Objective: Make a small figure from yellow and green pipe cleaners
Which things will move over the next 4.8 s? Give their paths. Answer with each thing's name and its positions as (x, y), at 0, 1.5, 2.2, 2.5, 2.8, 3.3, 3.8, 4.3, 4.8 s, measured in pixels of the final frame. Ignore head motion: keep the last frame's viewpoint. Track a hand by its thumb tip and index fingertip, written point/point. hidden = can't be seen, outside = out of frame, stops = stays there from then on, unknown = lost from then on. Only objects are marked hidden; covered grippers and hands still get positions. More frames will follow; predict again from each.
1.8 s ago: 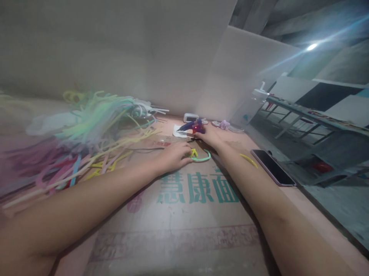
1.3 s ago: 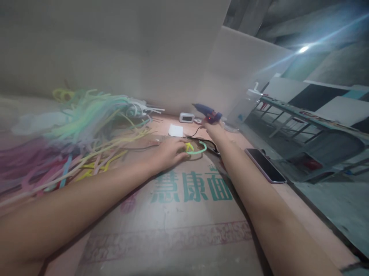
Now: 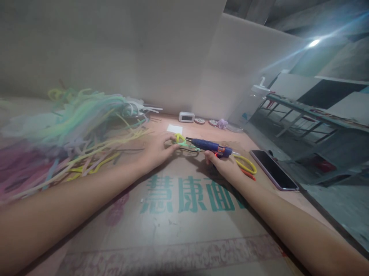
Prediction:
yellow and green pipe cleaner figure: (181, 140) (181, 140) (189, 153) (191, 155) (190, 156) (190, 156) (183, 145) stops
dark blue hot glue gun: (211, 148) (210, 148) (220, 136) (219, 127) (204, 125) (191, 125) stops
left hand: (179, 144)/(177, 144) (179, 145)/(177, 144) (184, 158)/(182, 157) (185, 160)/(183, 159) (186, 160)/(183, 159) (187, 160)/(185, 159) (181, 149)/(179, 149) stops
right hand: (204, 150)/(211, 162) (204, 150)/(213, 163) (217, 137)/(208, 147) (214, 134)/(215, 134) (201, 131)/(202, 128) (194, 131)/(196, 126) (202, 139)/(198, 138) (193, 146)/(190, 147) (189, 148)/(186, 146)

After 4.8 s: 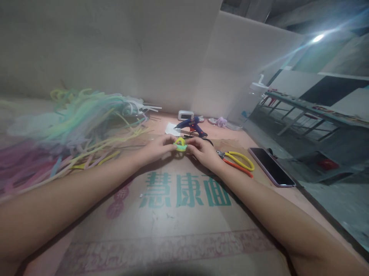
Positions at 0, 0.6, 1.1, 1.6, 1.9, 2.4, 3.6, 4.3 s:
left hand: (179, 147)/(178, 146) (181, 148)/(180, 147) (182, 151)/(182, 146) (184, 150)/(180, 143) (181, 151)/(184, 140) (183, 154)/(188, 145) (179, 144)/(178, 133) (181, 149)/(187, 138)

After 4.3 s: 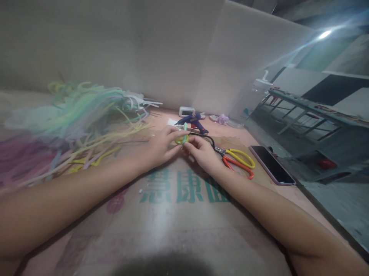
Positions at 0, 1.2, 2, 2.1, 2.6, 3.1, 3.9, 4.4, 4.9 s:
left hand: (182, 145)/(188, 134) (181, 144)/(185, 135) (180, 143)/(178, 141) (180, 142)/(179, 142) (181, 143)/(180, 141) (180, 143)/(180, 143) (181, 144)/(177, 145) stops

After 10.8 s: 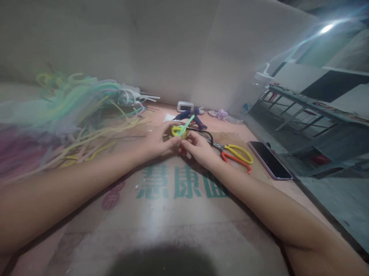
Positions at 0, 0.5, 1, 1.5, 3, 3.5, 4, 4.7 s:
yellow and green pipe cleaner figure: (180, 131) (180, 133) (180, 133) (179, 134) (182, 138) stops
left hand: (180, 138)/(181, 126) (178, 139)/(179, 130) (179, 140)/(180, 132) (178, 139)/(180, 132) (179, 139)/(177, 145) stops
right hand: (179, 141)/(184, 142) (178, 143)/(182, 143) (188, 131)/(192, 122) (187, 134)/(186, 133) (186, 132)/(186, 136) stops

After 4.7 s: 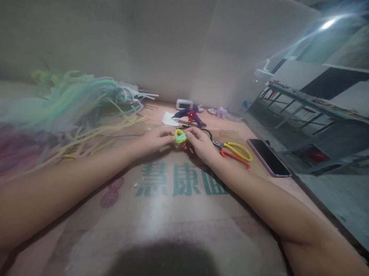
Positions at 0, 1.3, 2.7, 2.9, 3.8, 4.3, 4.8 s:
left hand: (178, 138)/(177, 143) (178, 140)/(176, 144) (177, 140)/(177, 142) (178, 139)/(176, 142) (179, 134)/(178, 135) stops

